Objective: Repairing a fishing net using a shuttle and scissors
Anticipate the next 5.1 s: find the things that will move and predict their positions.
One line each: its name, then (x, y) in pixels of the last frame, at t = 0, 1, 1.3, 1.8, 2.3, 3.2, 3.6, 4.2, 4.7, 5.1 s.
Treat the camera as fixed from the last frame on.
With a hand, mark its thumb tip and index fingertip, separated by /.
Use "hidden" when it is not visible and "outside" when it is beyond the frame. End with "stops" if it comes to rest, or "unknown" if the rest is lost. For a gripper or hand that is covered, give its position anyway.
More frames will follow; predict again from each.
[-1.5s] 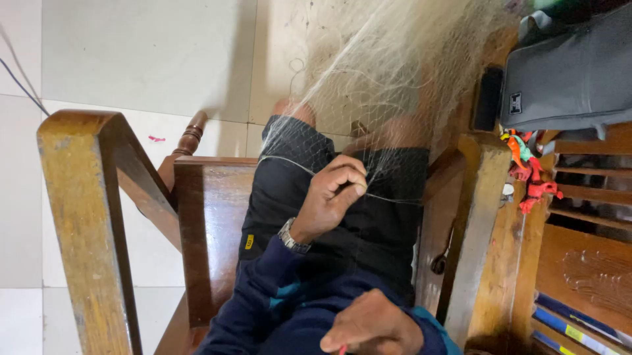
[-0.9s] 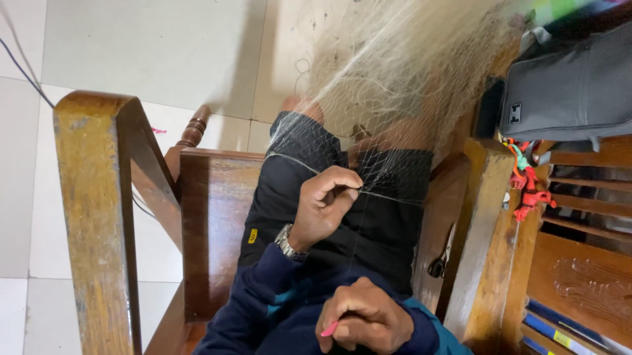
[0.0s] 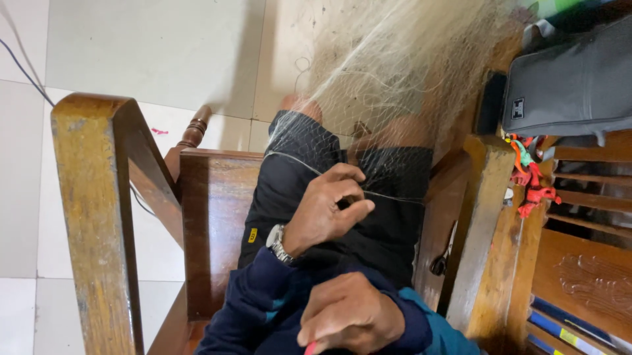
pink netting shuttle: (311, 348) (388, 192) (383, 188) (356, 183) (312, 336) (566, 314) (569, 204) (572, 232) (346, 269) (312, 269)
white mesh fishing net: (400, 84) (402, 83) (402, 84) (402, 82) (404, 84) (402, 90) (397, 79) (405, 56) (414, 52) (409, 55)
left hand: (372, 203)/(361, 206) (360, 183)/(361, 189) (355, 178)/(359, 183) (358, 177)/(360, 184) (367, 184)/(364, 191) (352, 190)/(357, 200) (342, 176)/(349, 185) (344, 169)/(352, 170) (346, 171)/(358, 174) (363, 195)/(360, 192)
right hand: (310, 349)/(301, 340) (395, 197)/(394, 186) (394, 191)/(391, 182) (359, 186)/(363, 178) (323, 332)/(314, 330) (553, 313)/(553, 316) (575, 204)/(583, 200) (558, 234)/(566, 228) (352, 269)/(345, 271) (320, 265)/(312, 272)

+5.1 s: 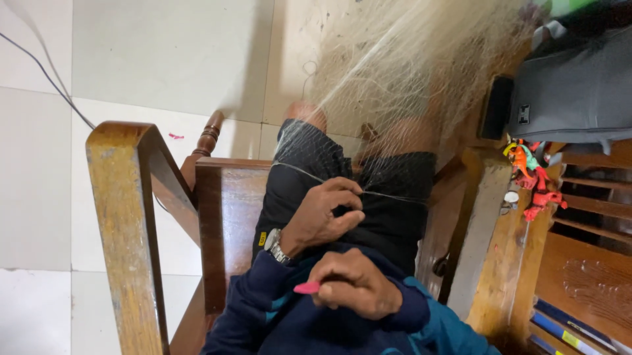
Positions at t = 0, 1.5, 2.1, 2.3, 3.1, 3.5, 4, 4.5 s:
pink netting shuttle: (311, 288) (354, 195) (294, 317) (349, 317) (496, 215) (453, 206) (407, 213) (459, 180)
white mesh fishing net: (405, 84) (417, 90) (414, 92) (408, 91) (420, 78) (419, 70) (402, 64) (375, 65)
left hand: (361, 213)/(359, 210) (357, 184)/(358, 192) (362, 193)/(356, 202) (347, 196)/(353, 202) (330, 175)/(341, 174) (335, 148)/(334, 146) (338, 148)/(333, 141) (332, 139)/(326, 129)
right hand: (318, 286)/(312, 290) (368, 195)/(366, 186) (306, 305)/(297, 302) (341, 316)/(333, 319) (486, 225)/(483, 213) (446, 213)/(443, 208) (402, 219)/(401, 217) (451, 184)/(452, 182)

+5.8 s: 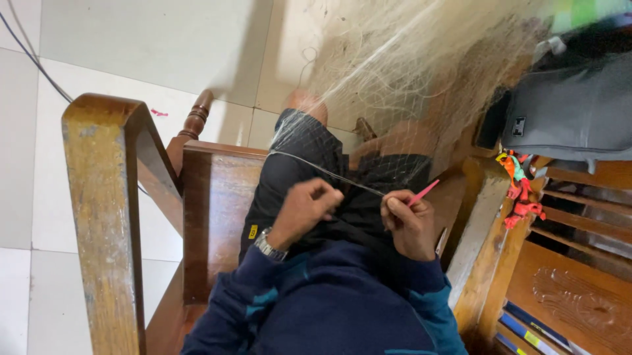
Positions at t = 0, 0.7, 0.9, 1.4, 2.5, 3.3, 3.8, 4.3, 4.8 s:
pink netting shuttle: (415, 199) (400, 213) (398, 215) (392, 209) (383, 187) (377, 184) (409, 197) (378, 200) (376, 190)
white mesh fishing net: (410, 79) (406, 104) (416, 115) (422, 117) (416, 114) (409, 111) (409, 111) (404, 110) (400, 110)
left hand: (341, 195)/(337, 196) (357, 218)/(362, 198) (363, 218)/(363, 214) (350, 201)/(354, 201) (342, 180)/(343, 184) (338, 176)/(340, 177) (330, 177)/(330, 178) stops
right hand: (389, 201)/(384, 200) (374, 215)/(371, 213) (373, 218)/(371, 216) (371, 210)/(368, 210) (365, 191)/(361, 193) (361, 187)/(357, 190) (386, 193)/(382, 189) (384, 205)/(378, 194) (388, 194)/(381, 188)

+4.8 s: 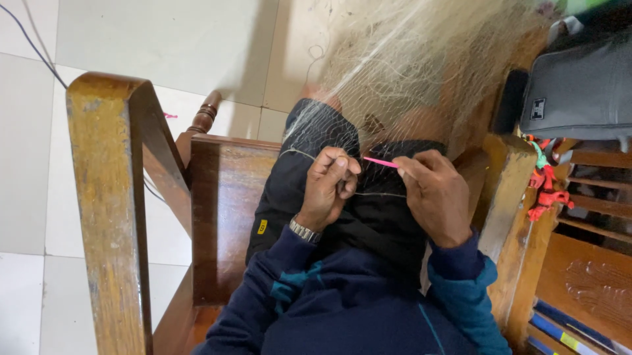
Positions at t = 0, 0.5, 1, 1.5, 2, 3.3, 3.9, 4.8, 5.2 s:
pink netting shuttle: (390, 165) (379, 172) (383, 173) (378, 173) (346, 161) (434, 69) (442, 73) (230, 127) (198, 203)
white mesh fishing net: (413, 77) (410, 74) (407, 72) (408, 73) (411, 76) (399, 79) (401, 81) (417, 75) (416, 82)
left hand: (344, 158)/(343, 160) (346, 157)/(345, 159) (344, 159)/(344, 161) (345, 159)/(345, 161) (351, 164)/(350, 166) (356, 179)/(353, 168) (363, 180)/(365, 177) stops
right hand: (404, 168)/(395, 162) (391, 167)/(381, 166) (393, 173)/(386, 166) (387, 175)/(383, 171) (353, 169)/(350, 155) (455, 46)/(449, 54) (465, 48)/(460, 57) (232, 135)/(227, 140) (218, 213)/(216, 213)

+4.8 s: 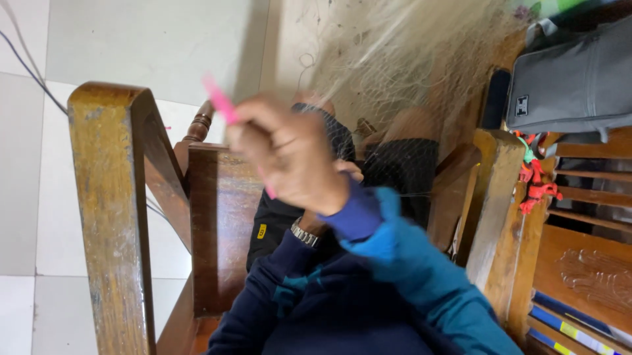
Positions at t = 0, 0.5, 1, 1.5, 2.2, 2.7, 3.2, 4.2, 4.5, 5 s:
pink netting shuttle: (235, 123) (204, 201) (393, 154) (390, 175) (359, 165) (310, 319) (320, 332) (504, 71) (507, 57) (432, 104)
right hand: (237, 131)/(232, 136) (224, 210)/(222, 211) (410, 155)/(403, 144) (402, 175)/(395, 166) (371, 169)/(365, 158) (346, 303)/(319, 298) (337, 316)/(324, 309) (494, 84)/(484, 82) (514, 56)/(504, 56) (446, 144)/(413, 119)

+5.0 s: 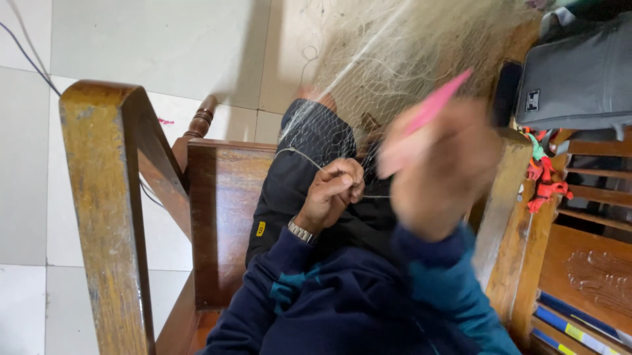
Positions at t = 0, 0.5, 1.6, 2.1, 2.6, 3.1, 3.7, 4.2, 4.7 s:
pink netting shuttle: (430, 110) (218, 226) (386, 178) (368, 206) (542, 193) (546, 125) (546, 106) (432, 127) (401, 145)
white mesh fishing net: (400, 71) (407, 79) (414, 80) (411, 80) (412, 81) (413, 81) (415, 77) stops
left hand: (347, 176)/(351, 181) (349, 183)/(356, 183) (359, 169)/(360, 170) (359, 169)/(361, 174) (343, 162)/(347, 185) (338, 170)/(336, 195) (365, 173)/(370, 158) (355, 165)/(354, 171) (352, 166)/(351, 173)
right hand: (443, 155)/(410, 126) (239, 222)/(226, 222) (392, 174)/(391, 168) (377, 200)/(365, 202) (554, 191)/(547, 189) (562, 116)/(556, 123) (548, 106)/(535, 108) (441, 136)/(439, 126) (427, 142)/(412, 144)

